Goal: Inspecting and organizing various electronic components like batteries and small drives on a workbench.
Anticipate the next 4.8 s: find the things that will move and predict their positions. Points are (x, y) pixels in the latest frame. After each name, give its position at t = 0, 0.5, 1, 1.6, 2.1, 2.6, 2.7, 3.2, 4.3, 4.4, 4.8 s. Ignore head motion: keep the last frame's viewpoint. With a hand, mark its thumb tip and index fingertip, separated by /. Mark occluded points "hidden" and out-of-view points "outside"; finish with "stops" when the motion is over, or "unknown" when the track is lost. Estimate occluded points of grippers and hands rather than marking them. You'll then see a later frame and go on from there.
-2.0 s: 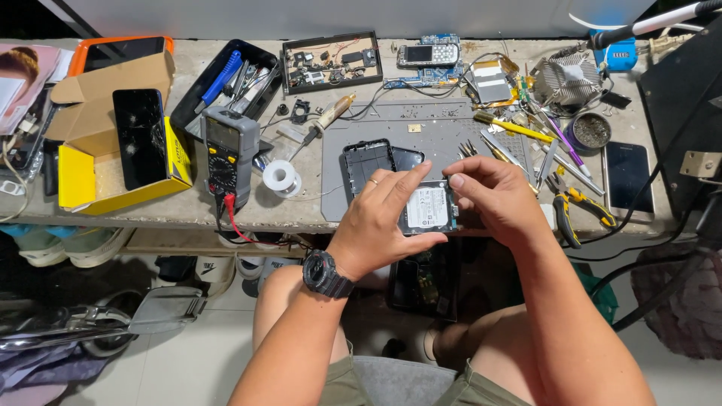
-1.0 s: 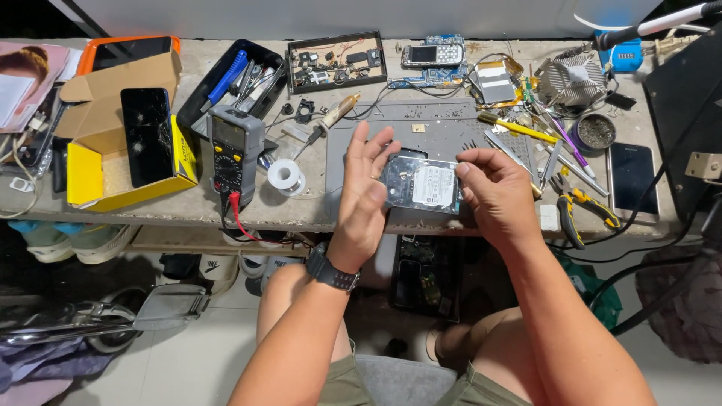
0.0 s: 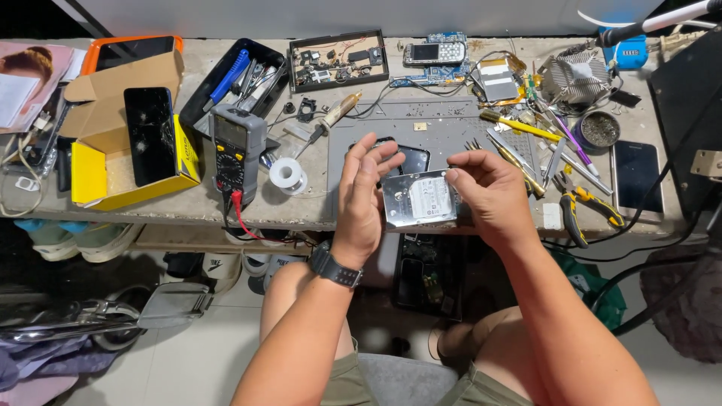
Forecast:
2.5-inch hard drive with white label: (420, 198) (427, 206) (424, 199) (416, 192) (414, 191) (424, 192) (432, 191) (432, 188) (425, 183) stops
small black rubber corner bumper: hidden (449, 173) (471, 166) (470, 171) (462, 177) (469, 175) (473, 171) (478, 170) (473, 178) stops
left hand: (368, 164)/(372, 137) (421, 201)/(420, 177) (415, 195)/(411, 177) (411, 189)/(399, 172) (412, 191)/(400, 174) (424, 198)/(415, 196) (424, 201)/(422, 203) (420, 198)/(424, 205) (417, 194)/(420, 197) (416, 194)/(419, 196) (421, 186)/(420, 179)
right hand: (448, 171)/(452, 159) (456, 171)/(459, 159) (477, 164)/(474, 155) (478, 171)/(472, 160) (470, 178)/(470, 165) (474, 177)/(479, 166) (478, 173)/(484, 162) (489, 171)/(491, 158) (479, 177)/(481, 165) (478, 178)/(481, 165) (482, 174)/(487, 161)

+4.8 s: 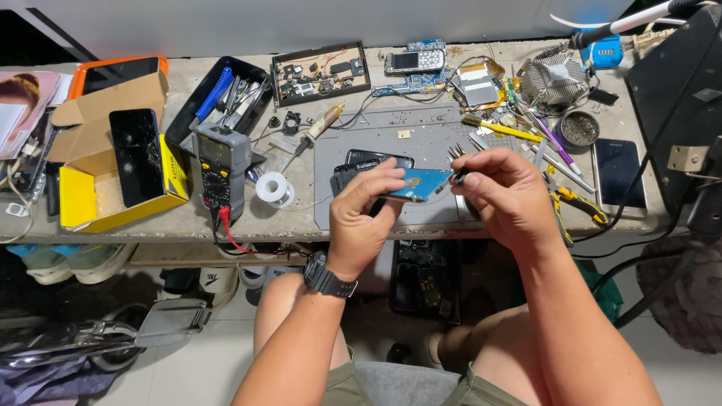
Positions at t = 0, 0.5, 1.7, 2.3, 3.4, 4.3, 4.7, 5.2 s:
2.5-inch hard drive with white label: (411, 185) (417, 204) (422, 214) (417, 214) (419, 215) (419, 215) (417, 215) (415, 219)
small black rubber corner bumper: (459, 177) (463, 174) (453, 190) (450, 192) (450, 193) (446, 198) stops
left hand: (407, 192)/(405, 186) (412, 204)/(411, 188) (422, 214)/(429, 196) (422, 214)/(427, 195) (421, 217)/(428, 200) (416, 218)/(426, 206) stops
right hand: (467, 177)/(472, 165) (466, 176)/(470, 160) (461, 186)/(462, 172) (456, 191)/(456, 178) (457, 189)/(456, 178) (451, 202)/(452, 194) (452, 200)/(452, 191) (453, 195)/(449, 187)

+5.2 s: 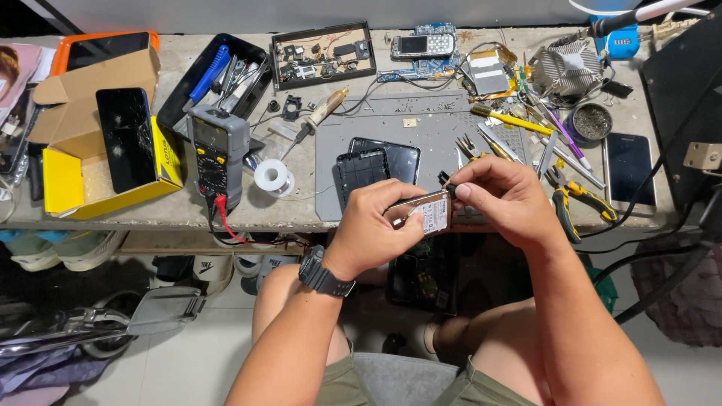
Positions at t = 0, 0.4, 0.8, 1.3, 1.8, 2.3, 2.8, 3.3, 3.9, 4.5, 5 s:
2.5-inch hard drive with white label: (420, 212) (417, 213) (418, 212) (414, 212) (406, 178) (404, 152) (401, 146) (394, 145) (392, 147) (385, 151) (383, 157)
small black rubber corner bumper: (450, 191) (448, 188) (449, 189) (446, 188) (421, 141) (411, 115) (400, 109) (392, 105) (389, 108) (385, 113) (392, 118)
left hand: (423, 215)/(430, 196) (422, 213)/(430, 195) (417, 210)/(421, 176) (413, 204)/(414, 179) (400, 172)/(392, 153) (400, 147)/(387, 136) (395, 142)/(380, 134) (390, 141)/(372, 132) (387, 145)/(368, 137) (380, 146)/(365, 138) (376, 150)/(364, 139)
right hand: (459, 187)/(455, 179) (456, 188)/(456, 178) (457, 194)/(459, 180) (453, 190)/(457, 176) (483, 162)/(477, 154) (397, 200)/(396, 198) (396, 202)/(395, 195) (396, 197)/(397, 192) (396, 194)/(403, 188) (384, 199)/(395, 189) (416, 178)/(412, 175)

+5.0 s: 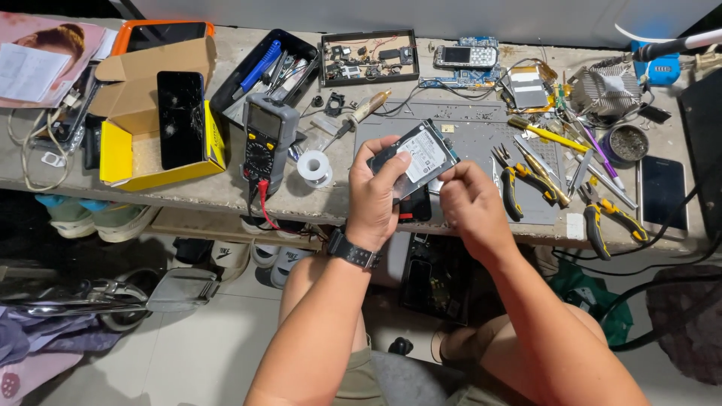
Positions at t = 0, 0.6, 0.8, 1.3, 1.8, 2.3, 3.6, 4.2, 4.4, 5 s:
2.5-inch hard drive with white label: (415, 160) (431, 173) (432, 170) (408, 166) (400, 171) (406, 173) stops
small black rubber corner bumper: (429, 123) (458, 144) (464, 141) (434, 139) (431, 146) (436, 147) (437, 141) (440, 143) (440, 144) (434, 141)
small black rubber corner bumper: hidden hidden hidden (456, 197) (480, 186) (477, 178) (447, 186) (441, 189) stops
left hand: (411, 153)/(398, 141) (424, 152)/(419, 145) (402, 145)/(405, 129) (392, 143)/(387, 141) (383, 144)/(378, 142) (390, 150)/(386, 147) (388, 154)/(383, 150) (391, 156)/(386, 151) (390, 156)/(385, 152) (388, 147)/(383, 145)
right hand: (446, 183)/(441, 180) (446, 180)/(448, 191) (450, 177)/(450, 189) (482, 164)/(443, 174) (489, 201)/(469, 157) (478, 181)/(472, 166) (453, 190)/(457, 179) (446, 192)/(452, 184) (447, 192)/(452, 184) (444, 192)/(449, 179)

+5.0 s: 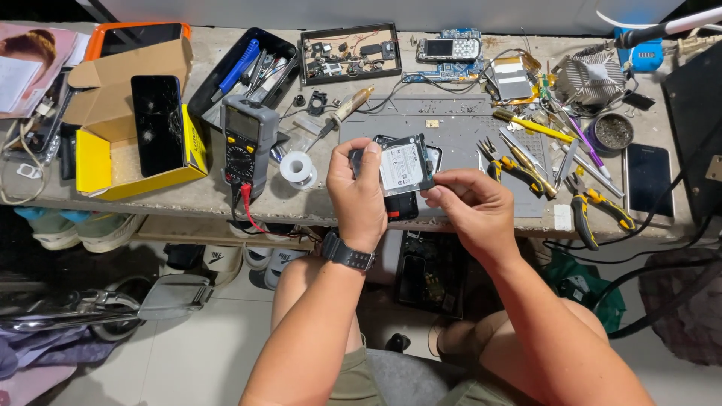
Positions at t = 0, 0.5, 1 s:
small black rubber corner bumper: (420, 138) (410, 134) (433, 166)
small black rubber corner bumper: (428, 184) (419, 179) (425, 207)
left hand: (374, 146)/(368, 143) (369, 142)/(365, 140) (387, 152)/(384, 146)
right hand: (431, 188)/(436, 175) (449, 176)/(449, 167) (474, 178)/(473, 171)

